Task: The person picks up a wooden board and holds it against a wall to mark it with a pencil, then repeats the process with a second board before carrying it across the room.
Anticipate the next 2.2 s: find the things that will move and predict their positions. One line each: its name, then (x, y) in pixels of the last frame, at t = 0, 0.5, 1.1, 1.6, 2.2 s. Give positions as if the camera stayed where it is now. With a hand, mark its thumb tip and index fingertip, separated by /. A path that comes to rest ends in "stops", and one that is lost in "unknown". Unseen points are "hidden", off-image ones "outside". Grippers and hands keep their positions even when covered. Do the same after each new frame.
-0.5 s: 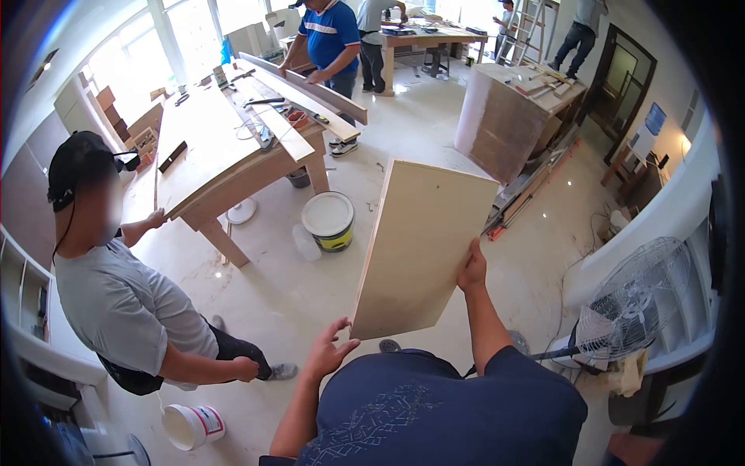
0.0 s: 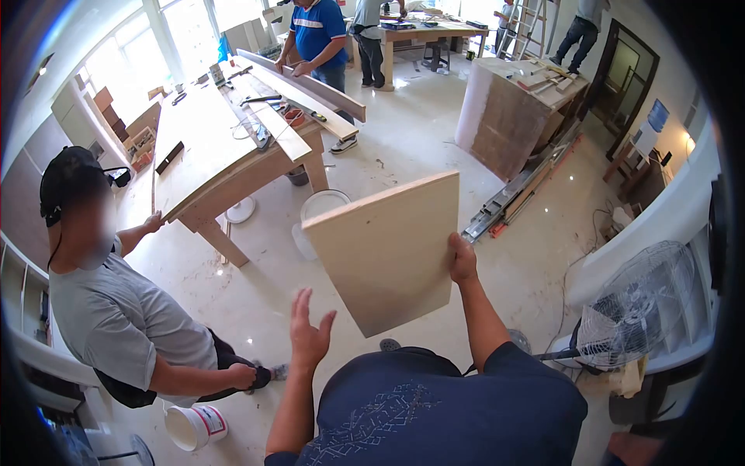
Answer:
rectangular plywood board: (390, 250) (392, 248) (361, 226) (330, 174) (336, 126)
left hand: (332, 314)/(311, 292) (340, 256)/(324, 236) (309, 299)/(297, 293) (283, 248)/(280, 249) (267, 140)/(266, 138)
right hand: (455, 234)/(439, 233) (423, 230)/(433, 235) (377, 207)/(392, 207) (364, 150)/(372, 157) (353, 109)/(362, 110)

